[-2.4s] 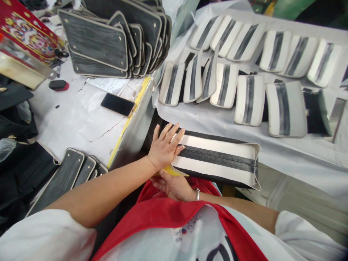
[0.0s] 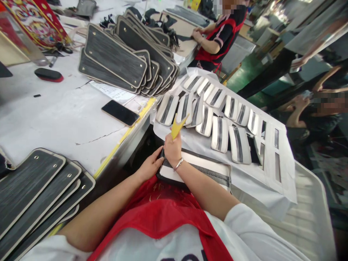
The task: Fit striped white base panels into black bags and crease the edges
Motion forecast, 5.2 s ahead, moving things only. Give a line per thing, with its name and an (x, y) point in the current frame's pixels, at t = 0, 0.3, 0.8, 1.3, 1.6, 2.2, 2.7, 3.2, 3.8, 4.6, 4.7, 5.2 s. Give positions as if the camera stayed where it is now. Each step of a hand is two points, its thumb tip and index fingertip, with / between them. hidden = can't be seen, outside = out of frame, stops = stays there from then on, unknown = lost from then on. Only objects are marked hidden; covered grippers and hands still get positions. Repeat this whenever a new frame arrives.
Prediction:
black bag with striped white base: (200, 169) (199, 172) (187, 171) (193, 173) (204, 182) (197, 176) (202, 179) (187, 173) (203, 178) (208, 179) (209, 179) (205, 179)
yellow forked creasing tool: hidden (176, 131) (208, 155) (207, 184) (181, 162) (152, 155) (179, 147) (145, 152) (260, 200) (237, 175) (238, 175) (239, 173)
left hand: (166, 159)/(164, 147) (163, 159)/(164, 148) (164, 164)/(163, 149) (165, 174)/(161, 153) (163, 183)/(162, 157) (162, 178)/(164, 164) (160, 178)/(159, 158) (160, 177)/(162, 164) (234, 174)/(228, 163) (240, 165)/(234, 168) (238, 167)/(233, 169) (237, 170)/(229, 173)

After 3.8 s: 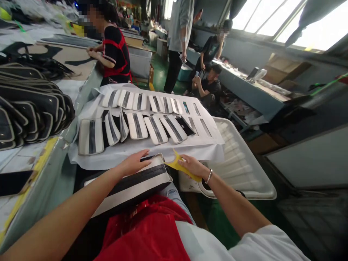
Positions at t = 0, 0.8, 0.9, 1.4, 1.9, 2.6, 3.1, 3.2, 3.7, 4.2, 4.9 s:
black bag with striped white base: (129, 184) (138, 180) (138, 179) (136, 182) (136, 182) (138, 180) (135, 181) (133, 181) (125, 181) (127, 183) (127, 185)
yellow forked creasing tool: (181, 165) (169, 156) (169, 155) (168, 154) (168, 160) (169, 160) (172, 168) (171, 169) (183, 166) (186, 191) (180, 183)
left hand: (151, 161)/(150, 153) (160, 148)/(161, 152) (160, 151)/(160, 154) (160, 154)/(158, 160) (159, 156)/(159, 161) (161, 156)/(163, 160) (165, 157)/(165, 160) (165, 158)/(165, 160) (159, 175)/(155, 158) (162, 171)/(158, 157) (163, 191)/(166, 165)
right hand: (177, 160)/(175, 161) (160, 147)/(163, 153) (159, 147)/(163, 153) (156, 151)/(161, 153) (159, 152)/(163, 157) (160, 154)/(165, 159) (165, 155)/(169, 164) (165, 156)/(169, 165) (178, 157)/(180, 168) (181, 188)/(178, 187) (177, 183)/(173, 182)

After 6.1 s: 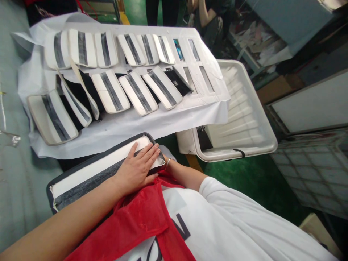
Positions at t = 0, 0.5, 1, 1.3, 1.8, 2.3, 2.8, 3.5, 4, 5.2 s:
black bag with striped white base: (106, 179) (102, 181) (100, 184) (101, 183) (99, 182) (99, 181) (100, 180) (102, 179) (101, 179) (106, 179)
yellow forked creasing tool: hidden hidden (166, 154) (187, 165) (170, 164) (169, 162) (168, 161) (168, 160) (163, 161) (178, 164)
left hand: (159, 174)/(161, 151) (158, 170)/(160, 150) (159, 168)/(159, 150) (159, 168)/(159, 151) (155, 170)/(155, 147) (154, 167)/(153, 147) (155, 167)/(154, 145) (157, 168)/(156, 148) (152, 173)/(153, 158) (172, 149)/(167, 149)

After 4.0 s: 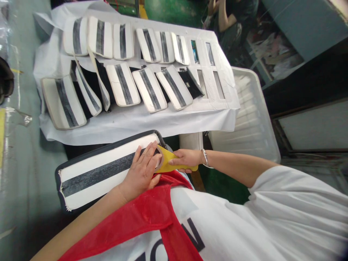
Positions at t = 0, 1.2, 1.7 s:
yellow forked creasing tool: (170, 161) (184, 166) (173, 173)
left hand: (158, 171)/(161, 157) (180, 150)/(175, 150) (181, 151)/(179, 146)
right hand: (168, 165)/(176, 167) (172, 165)/(183, 169) (165, 163)/(167, 171)

